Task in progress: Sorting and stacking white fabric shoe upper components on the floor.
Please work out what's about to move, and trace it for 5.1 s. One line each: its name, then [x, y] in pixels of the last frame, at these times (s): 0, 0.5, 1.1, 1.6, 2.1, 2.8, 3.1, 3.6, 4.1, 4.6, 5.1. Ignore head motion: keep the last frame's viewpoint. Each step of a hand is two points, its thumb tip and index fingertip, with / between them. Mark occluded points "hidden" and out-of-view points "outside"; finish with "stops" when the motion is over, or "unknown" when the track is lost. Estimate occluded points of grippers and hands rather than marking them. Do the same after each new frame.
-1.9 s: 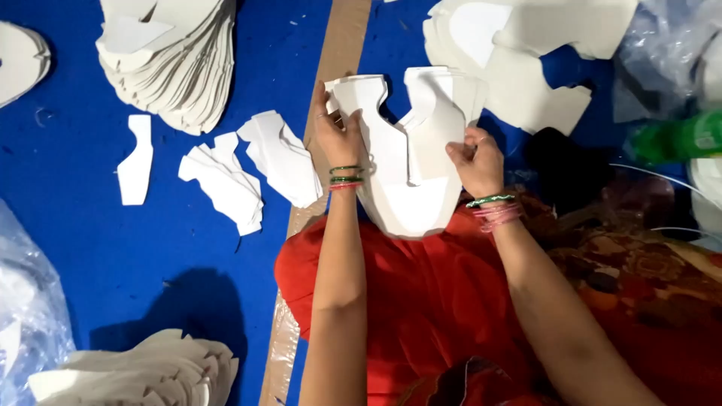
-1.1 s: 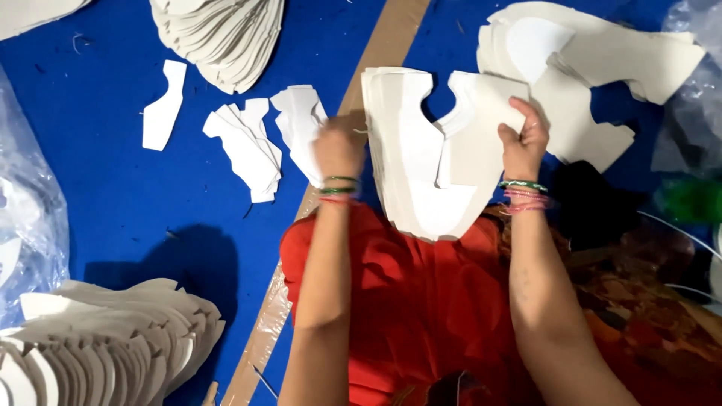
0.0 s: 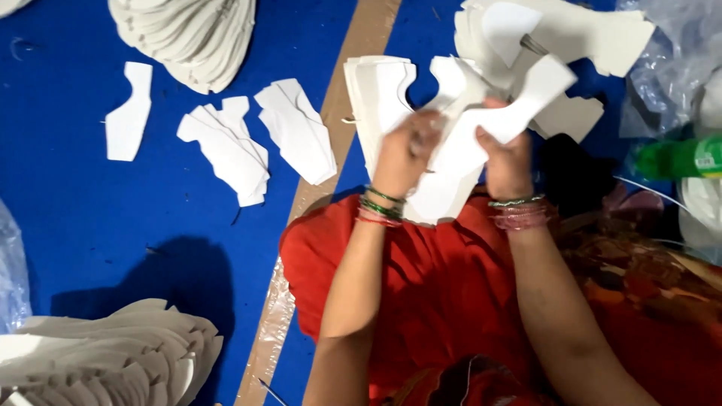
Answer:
white fabric side panel: [479, 135] [450, 130] [449, 134] [445, 133] [440, 136] [435, 141] [430, 142] [425, 149] [434, 141] [424, 140] [427, 140]
left hand: [436, 138]/[435, 124] [426, 201]/[422, 183] [426, 204]/[422, 186] [432, 215]/[422, 185] [424, 200]/[431, 170] [420, 207]/[424, 177] [423, 203]/[422, 180] [418, 197]/[419, 175] [421, 200]/[423, 180] [418, 199]/[418, 177] [416, 198]/[417, 180]
right hand: [474, 131]/[479, 102] [455, 132]/[457, 115] [454, 130]/[460, 118] [453, 130]/[462, 126] [453, 108]/[458, 106] [464, 87]/[484, 62] [463, 100]/[462, 96] [435, 138]/[437, 122] [451, 98]/[454, 101] [441, 99]/[449, 81] [436, 96]/[438, 86]

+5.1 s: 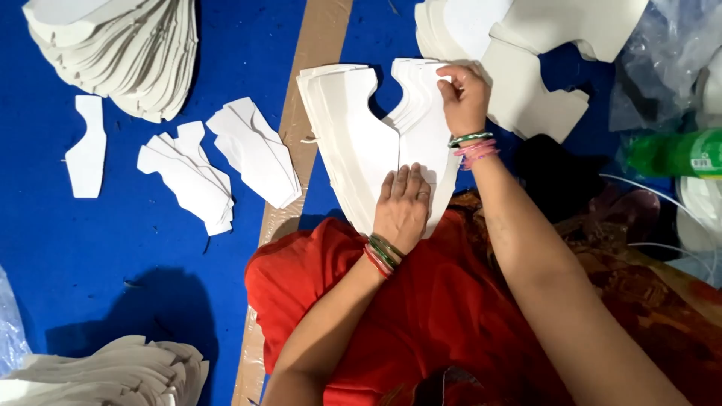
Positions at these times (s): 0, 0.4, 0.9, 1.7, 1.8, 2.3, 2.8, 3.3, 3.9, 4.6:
white fabric side panel: [425, 138] [421, 135] [420, 134] [416, 136] [416, 134] [411, 136] [416, 144] [416, 144] [416, 144] hidden
beige U-shaped shoe upper: [516, 43] [516, 43] [516, 43] [516, 43] [516, 43] [516, 43] [516, 43] [516, 43] [511, 41] [416, 118]
left hand: [421, 197]/[421, 178] [416, 197]/[416, 177] [415, 196]/[415, 176] [413, 198]/[412, 177] [412, 197]/[411, 177] [408, 199]/[409, 177] [411, 202]/[413, 181] [416, 184]/[416, 153] [437, 189]/[419, 146] [394, 166]/[399, 139]
right hand: [438, 83]/[438, 73] [434, 103]/[433, 92] [428, 108]/[427, 90] [428, 100]/[433, 71] [429, 98]/[435, 69] [424, 95]/[428, 68] [410, 101]/[437, 66] [427, 149]/[447, 111] [476, 78]/[489, 44] [470, 86]/[458, 85]

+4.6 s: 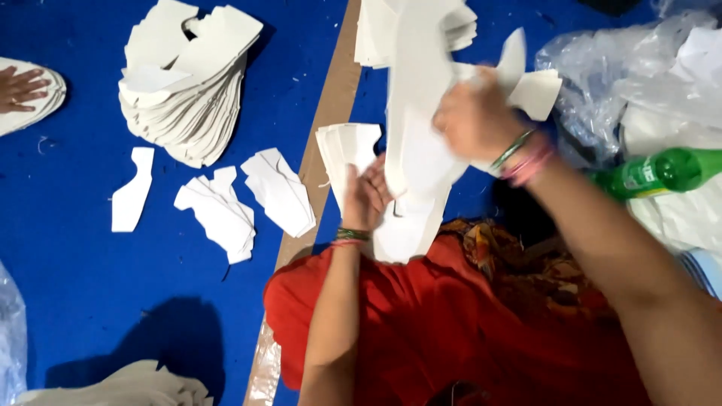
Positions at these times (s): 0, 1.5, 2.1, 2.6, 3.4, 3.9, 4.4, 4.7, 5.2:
beige U-shaped shoe upper: [434, 101] [403, 176] [408, 191] stops
white fabric side panel: [280, 192] [314, 159] [431, 169] [334, 167] [383, 172] [386, 173] [389, 174] [389, 173] [384, 179]
left hand: [398, 194]/[400, 178] [307, 179]/[303, 177] [419, 214]/[421, 182] [335, 175]/[330, 171] [386, 189]/[375, 177] [385, 192]/[370, 186] [389, 184]/[372, 183] [376, 183]/[367, 175] [376, 183]/[364, 170]
right hand: [454, 130]/[445, 130] [431, 181]/[437, 163] [414, 191]/[401, 181] [408, 217]/[411, 206] [407, 234]/[401, 220] [407, 234]/[401, 221] [407, 240]/[396, 216] [406, 242]/[394, 217] [404, 247]/[393, 224]

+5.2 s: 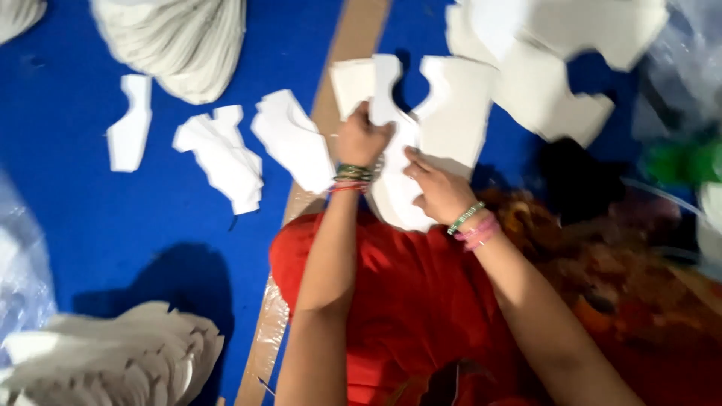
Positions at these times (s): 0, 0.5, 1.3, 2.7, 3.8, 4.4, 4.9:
white fabric side panel: [395, 126] [385, 132] [370, 135] stops
white fabric side panel: [296, 141] [296, 141] [296, 141] [467, 150] [451, 124] [447, 121] [439, 129]
left hand: [389, 123]/[376, 105] [378, 80]/[369, 77] [394, 83]/[368, 49] [430, 173]/[428, 147] [414, 200]/[415, 188] [429, 187]/[429, 153] [429, 190]/[426, 161]
right hand: [417, 203]/[407, 175] [415, 206]/[407, 174] [406, 208]/[395, 171] [456, 145]/[454, 118] [453, 127]/[463, 118] [450, 130]/[462, 122] [466, 75]/[473, 62]

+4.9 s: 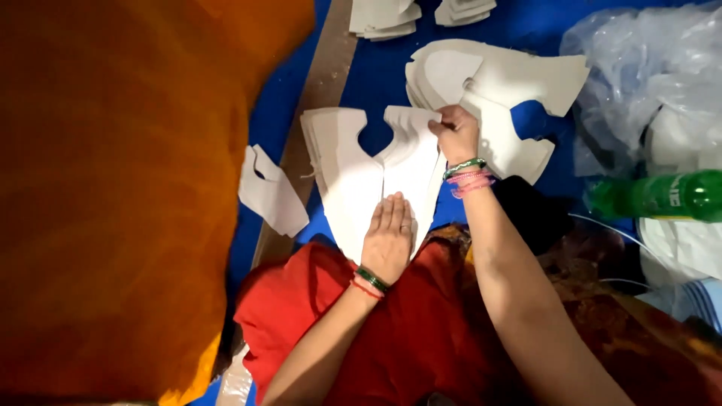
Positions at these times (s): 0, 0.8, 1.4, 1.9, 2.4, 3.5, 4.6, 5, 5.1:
white fabric side panel: [411, 171] [401, 175] [398, 183] [397, 169] [397, 169] [397, 169] hidden hidden hidden
beige U-shaped shoe upper: [487, 97] [487, 97] [487, 97] [487, 97] [487, 97] [476, 99] [383, 193] [378, 162] [371, 159]
left hand: [407, 228]/[402, 201] [404, 231]/[398, 205] [409, 249]/[402, 217] [362, 209]/[324, 185] [365, 194]/[331, 165] [368, 200]/[336, 174] [352, 215]/[335, 171] [348, 181]/[333, 162] [342, 181]/[318, 163]
right hand: [431, 124]/[436, 113] [421, 122]/[427, 120] [413, 141]/[411, 123] [398, 203]/[434, 180] [436, 138]/[441, 121] [478, 66]/[472, 54] [456, 161]/[438, 144] [410, 165]/[429, 137] [403, 160]/[429, 123]

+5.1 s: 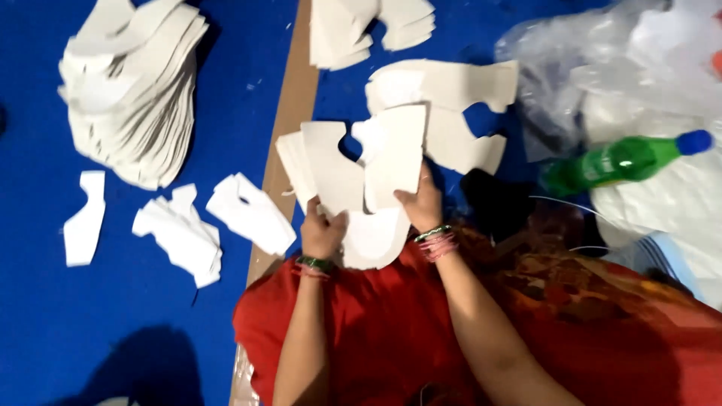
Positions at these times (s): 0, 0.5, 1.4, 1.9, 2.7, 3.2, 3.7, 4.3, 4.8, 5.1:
beige U-shaped shoe upper: [367, 194] [374, 193] [348, 203] stops
white fabric side panel: [253, 215] [261, 204] [445, 171] [402, 185] [397, 188] [399, 191] [399, 191] [394, 194] [392, 195] [387, 195]
left hand: [341, 217]/[317, 201] [263, 197]/[229, 196] [355, 206]/[349, 186] [371, 247]/[376, 242] [372, 250]/[379, 247] [374, 252]/[379, 247] [375, 251]/[379, 247] [387, 253]/[391, 229] [382, 255]/[387, 233] [382, 257]/[386, 235]
right hand: [396, 192]/[416, 158] [412, 184]/[437, 170] [432, 183]/[442, 161] [405, 195]/[412, 177] [399, 200]/[405, 182] [400, 201]/[408, 187] [399, 202]/[407, 188] [401, 178]/[411, 161] [404, 156]/[410, 149] [397, 159]/[407, 144]

